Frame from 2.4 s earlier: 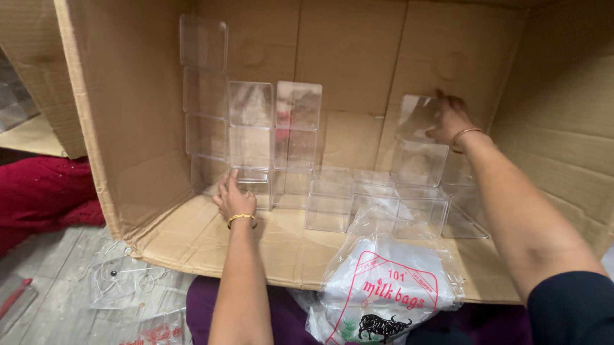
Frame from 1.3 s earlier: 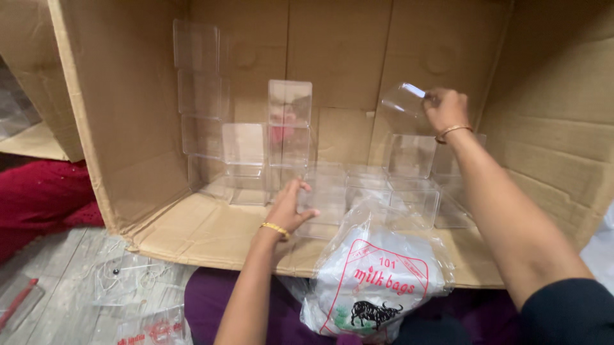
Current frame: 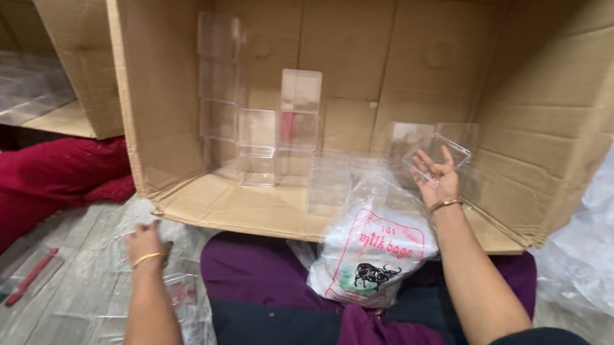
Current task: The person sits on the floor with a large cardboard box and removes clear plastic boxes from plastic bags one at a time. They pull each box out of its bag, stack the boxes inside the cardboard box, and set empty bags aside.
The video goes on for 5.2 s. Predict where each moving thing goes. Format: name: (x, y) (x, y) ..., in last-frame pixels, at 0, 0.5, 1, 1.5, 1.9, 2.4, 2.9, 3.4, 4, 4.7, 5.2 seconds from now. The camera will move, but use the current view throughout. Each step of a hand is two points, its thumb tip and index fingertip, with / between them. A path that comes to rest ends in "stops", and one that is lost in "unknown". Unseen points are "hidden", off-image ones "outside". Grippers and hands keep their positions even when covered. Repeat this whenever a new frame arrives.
printed milk bags packet: (369, 249) (369, 249) (369, 249) (369, 249) (369, 249) (369, 249) (369, 249) (369, 249) (369, 249) (369, 249) (376, 295)
clear plastic lid: (438, 158) (431, 152) (427, 154) (428, 150) (387, 150) (418, 148) (415, 163) (408, 167) hidden hidden hidden
clear plastic box: (139, 244) (200, 130) (339, 155) (359, 162) (360, 161) (378, 153) (388, 159) (397, 164) (400, 158) (334, 188) (331, 202)
left hand: (170, 234)/(155, 212) (167, 154)/(188, 155) (315, 161)/(311, 160) (331, 157)/(328, 164) (344, 146)/(342, 149) (368, 134)/(368, 123) (380, 138)/(387, 132) (386, 143)/(389, 134) (392, 134)/(361, 117) (302, 166)/(301, 149) (313, 183)/(316, 171)
right hand: (435, 162)/(445, 141) (432, 163)/(445, 133) (455, 158)/(442, 134) (452, 154)/(435, 124) (375, 178)/(390, 135) (397, 192)/(439, 111) (400, 208)/(432, 125) (397, 215)/(427, 131) (384, 188)/(419, 120) (370, 196)/(377, 164) (395, 324)/(391, 318)

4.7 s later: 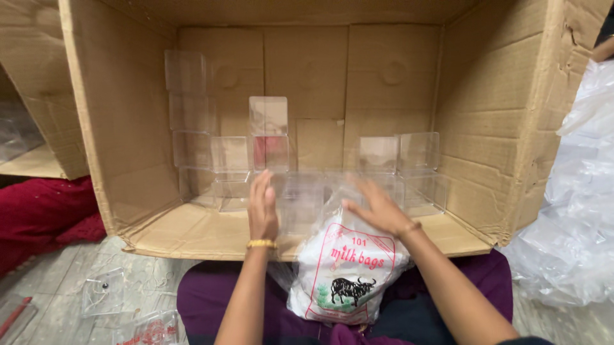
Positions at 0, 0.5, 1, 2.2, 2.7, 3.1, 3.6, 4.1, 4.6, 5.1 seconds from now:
printed milk bags packet: (349, 268) (357, 308) (363, 294) stops
clear plastic box: (302, 206) (305, 219) (307, 222) (307, 222) (307, 222) (306, 216) stops
clear plastic box: (378, 154) (378, 154) (378, 154) (376, 160) (378, 157) (380, 157) (383, 174) (351, 220) stops
clear plastic box: (425, 194) (425, 194) (425, 194) (425, 194) (425, 194) (425, 194) (425, 194) (425, 194) (424, 193) (440, 176)
left hand: (274, 187)/(273, 171) (290, 202)/(293, 190) (285, 197)/(293, 191) (303, 215)/(295, 188) (305, 215)/(297, 187) (302, 211)/(293, 186) (300, 213)/(292, 185) (285, 197)/(288, 183) (272, 188)/(286, 187) (271, 184)/(283, 191)
right hand: (344, 210)/(348, 177) (378, 336)/(375, 331) (401, 180)/(397, 166) (373, 167)/(366, 138) (381, 163)/(375, 136) (383, 161)/(385, 135) (400, 187)/(386, 148) (350, 212)/(356, 180) (427, 206)/(407, 166) (446, 195)/(428, 148)

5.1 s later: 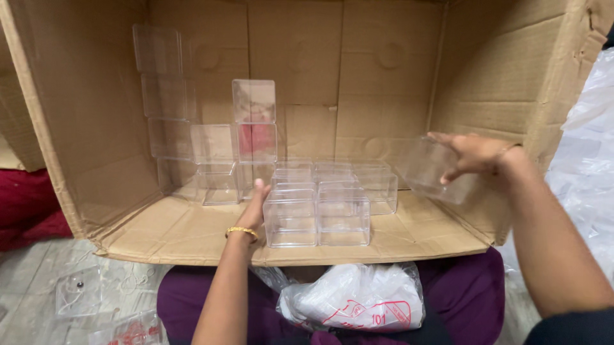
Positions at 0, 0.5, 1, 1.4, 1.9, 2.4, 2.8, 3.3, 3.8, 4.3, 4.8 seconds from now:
clear plastic box: (436, 170) (398, 216) (396, 211) stops
clear plastic box: (254, 102) (254, 102) (259, 103) (253, 141) hidden hidden hidden hidden hidden hidden hidden
clear plastic box: (257, 142) (257, 142) (257, 142) (257, 142) (267, 140) (256, 131) (240, 188) (258, 206) (270, 211) (270, 211) hidden
clear plastic box: (212, 144) (212, 144) (212, 144) (212, 144) (212, 144) (212, 144) (212, 144) (212, 144) (212, 144) (211, 133) (243, 219)
left hand: (258, 176)/(272, 181) (267, 170)/(269, 176) (255, 97)/(236, 58) (250, 143)/(237, 114) (269, 151)/(259, 122) (256, 139)/(255, 115) (236, 186)/(241, 159) (261, 198)/(251, 161) (214, 179)/(207, 167) (220, 189)/(210, 158) (221, 180)/(205, 162)
right hand: (442, 188)/(424, 138) (395, 195)/(383, 161) (400, 180)/(402, 173) (400, 185)/(404, 174) (402, 186)/(405, 177) (404, 187)/(403, 180) (406, 174)/(401, 169) (387, 117)/(386, 104) (250, 127)/(252, 108) (229, 142)/(240, 115) (267, 226)/(251, 187)

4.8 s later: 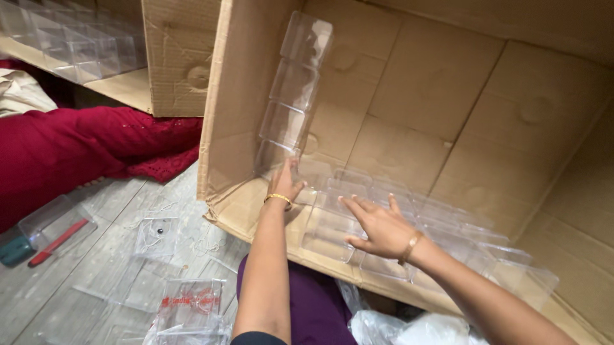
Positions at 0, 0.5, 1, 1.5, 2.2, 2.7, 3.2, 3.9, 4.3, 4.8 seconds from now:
clear plastic box: (307, 39) (307, 39) (307, 39) (313, 38) (299, 194) hidden hidden hidden hidden hidden
clear plastic box: (283, 126) (283, 126) (283, 126) (283, 126) (283, 126) (283, 126) (282, 126) (295, 208) (290, 215) (292, 213)
clear plastic box: (273, 161) (273, 161) (273, 161) (273, 161) (271, 159) (290, 196) (302, 209) hidden hidden hidden
clear plastic box: hidden hidden hidden hidden hidden hidden hidden (276, 165) (274, 165) (313, 126)
left hand: (306, 179)/(298, 156) (303, 177)/(305, 159) (284, 155)/(262, 133) (288, 161)/(266, 143) (260, 156)/(248, 148) (279, 185)/(272, 171) (300, 214)/(287, 175) (261, 173)/(261, 146) (268, 157)/(272, 141) (287, 129)/(298, 105)
right hand: (349, 242)/(343, 198) (348, 230)/(348, 194) (318, 56)/(331, 24) (314, 44)/(333, 17) (316, 199)/(315, 174) (328, 169)/(329, 166) (288, 132)/(300, 101) (303, 218)/(300, 182) (302, 231)/(299, 193) (374, 186)/(383, 152)

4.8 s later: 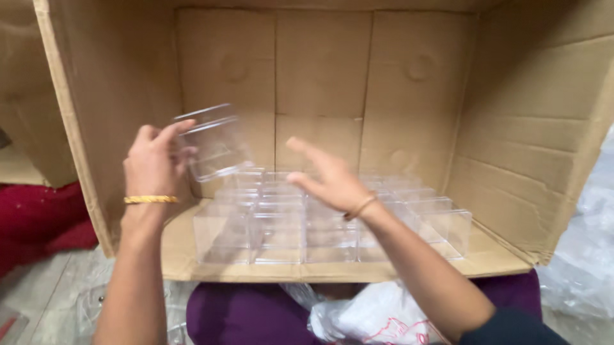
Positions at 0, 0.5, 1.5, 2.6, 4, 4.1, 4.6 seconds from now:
printed milk bags packet: (379, 316) (379, 316) (379, 316) (386, 313) (398, 325) (398, 325) (403, 314)
clear plastic box: (213, 144) (356, 253) (365, 274) stops
small crumpled clear plastic bag: hidden hidden hidden hidden (388, 225) (371, 239) (318, 194)
left hand: (190, 154)/(191, 128) (320, 236)/(322, 213) (305, 212)/(306, 205) (329, 256)/(328, 266) (377, 302)/(371, 250) (336, 319)/(328, 293) (387, 317)/(358, 297)
right hand: (290, 184)/(291, 148) (371, 249)/(364, 214) (421, 218)/(430, 197) (431, 328)/(426, 282) (421, 230)/(409, 226) (437, 228)/(425, 222) (421, 326)/(414, 297)

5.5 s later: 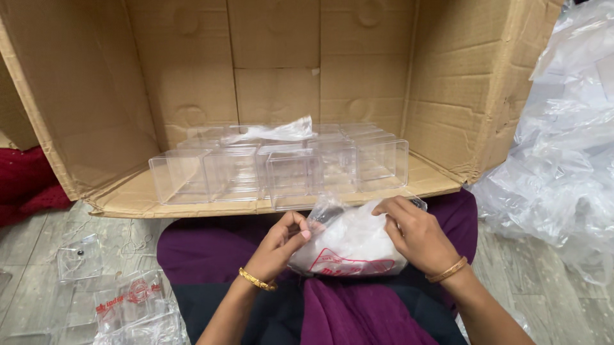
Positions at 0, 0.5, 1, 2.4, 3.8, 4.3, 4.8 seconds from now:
printed milk bags packet: (350, 241) (347, 239) (349, 239) (359, 222) (349, 226) (356, 220) (354, 225)
left hand: (308, 233)/(304, 234) (307, 229)/(305, 228) (307, 231)/(307, 227) (392, 167)/(386, 161) (376, 167)/(374, 171) (368, 164)/(369, 159) (387, 226)/(384, 200)
right hand: (388, 221)/(378, 212) (378, 213)/(379, 201) (382, 216)/(381, 201) (411, 170)/(417, 156) (393, 178)/(400, 170) (404, 185)/(410, 176) (418, 188)/(418, 178)

